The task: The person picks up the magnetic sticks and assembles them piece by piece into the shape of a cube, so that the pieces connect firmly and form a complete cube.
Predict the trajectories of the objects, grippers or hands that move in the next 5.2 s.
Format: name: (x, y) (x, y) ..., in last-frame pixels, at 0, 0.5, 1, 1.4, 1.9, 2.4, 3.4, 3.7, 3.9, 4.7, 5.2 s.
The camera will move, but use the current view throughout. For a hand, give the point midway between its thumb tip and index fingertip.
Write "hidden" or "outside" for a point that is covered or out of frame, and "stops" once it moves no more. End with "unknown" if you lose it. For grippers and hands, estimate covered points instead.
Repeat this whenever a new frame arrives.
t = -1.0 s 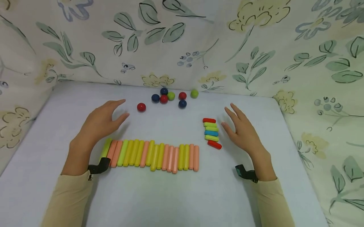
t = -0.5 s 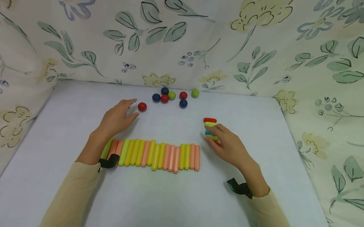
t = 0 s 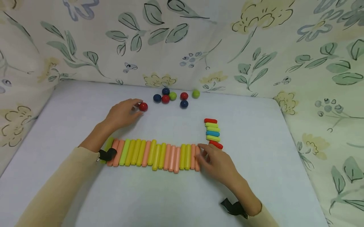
red magnetic ball: (143, 107) (147, 108) (151, 108) (152, 108) (156, 109) (156, 109) stops
long pink magnetic stick: (197, 158) (199, 155) (200, 151) (189, 136) (162, 125) (155, 123) (155, 121) stops
dark blue magnetic ball: (184, 104) (184, 104) (184, 104) (184, 104) (184, 104) (184, 104) (184, 104) (183, 104) (183, 105) (165, 130) (155, 135)
left hand: (141, 107) (145, 109) (150, 108) (151, 109) (155, 110) (154, 109) (155, 120) stops
right hand: (197, 152) (197, 154) (198, 149) (188, 130) (161, 120) (154, 119) (161, 114) (180, 103) (182, 104) (163, 131) (152, 136)

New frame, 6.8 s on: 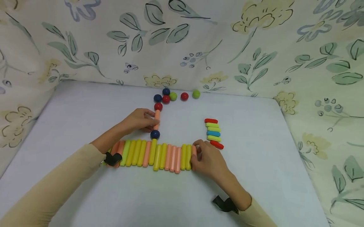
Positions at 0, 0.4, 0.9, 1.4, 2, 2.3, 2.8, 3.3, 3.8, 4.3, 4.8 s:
long pink magnetic stick: (194, 153) (196, 153) (186, 124) (170, 109) (174, 110) stops
long yellow magnetic stick: (152, 152) (152, 152) (152, 152) (152, 152) (152, 152) (152, 152) (152, 157) (151, 162) (142, 166) (148, 160) (144, 156)
right hand: (192, 153) (194, 151) (180, 123) (167, 110) (162, 131) (153, 147) (152, 152) (149, 155) (146, 159) (149, 153) (149, 152)

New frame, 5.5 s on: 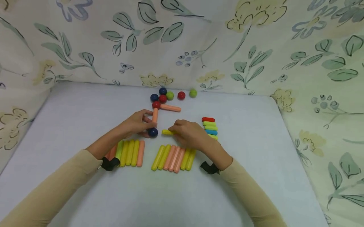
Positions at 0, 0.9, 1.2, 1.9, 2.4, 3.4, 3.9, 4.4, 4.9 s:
long yellow magnetic stick: (191, 160) (191, 160) (191, 160) (191, 160) (192, 157) (186, 121) (187, 129) stops
red magnetic ball: (181, 95) (181, 95) (181, 95) (181, 95) (181, 95) (181, 95) (181, 95) (179, 97) (184, 109)
left hand: (153, 120) (154, 120) (151, 116) (164, 110) stops
right hand: (170, 135) (168, 137) (171, 132) (190, 144) (192, 151) (185, 114) (185, 120) (177, 97) (182, 109)

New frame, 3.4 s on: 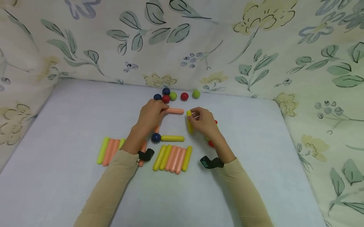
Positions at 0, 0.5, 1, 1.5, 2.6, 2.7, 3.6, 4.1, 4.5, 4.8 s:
long yellow magnetic stick: (190, 122) (190, 130) (189, 130) (189, 130) (189, 125) stops
red magnetic ball: (184, 96) (184, 96) (183, 97) (187, 110) stops
green magnetic ball: (196, 95) (196, 95) (196, 95) (196, 95) (196, 95) (196, 95) (196, 95) (199, 98) (199, 107) (194, 133)
left hand: (167, 110) (167, 110) (166, 110) (167, 110) (167, 110) (166, 110) (167, 109) (177, 137) stops
right hand: (188, 115) (188, 121) (181, 97) (185, 110) (189, 122) (188, 121) (202, 101) (197, 97) (197, 108) (192, 134)

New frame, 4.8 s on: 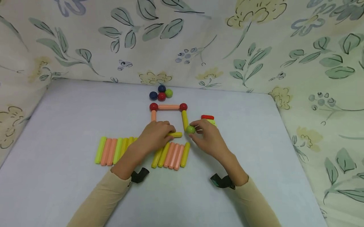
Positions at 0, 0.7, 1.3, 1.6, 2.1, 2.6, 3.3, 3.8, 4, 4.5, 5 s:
green magnetic ball: (191, 130) (186, 135) stops
long yellow magnetic stick: (185, 154) (185, 154) (185, 154) (185, 154) (185, 154) (185, 154) (185, 154) (184, 158) (186, 162) (185, 131) (162, 111)
left hand: (173, 136) (172, 136) (171, 135) (170, 134) (171, 133) (147, 114) (149, 116) (152, 119) stops
right hand: (189, 131) (187, 129) (183, 123) (184, 123) (185, 123) (190, 114) (195, 112) (185, 161) (186, 164) (182, 136) (161, 112)

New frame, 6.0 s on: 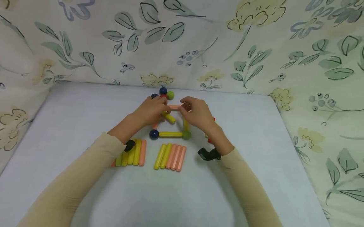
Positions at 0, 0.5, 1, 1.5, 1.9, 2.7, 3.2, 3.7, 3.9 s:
short red magnetic stick: (210, 141) (212, 141) (202, 129) (178, 125) (179, 125) (179, 125) (181, 121) (184, 117) (179, 122)
right hand: (178, 106) (211, 139) (201, 133) (176, 127) (176, 127) (176, 126) (177, 123) (180, 119) (177, 122)

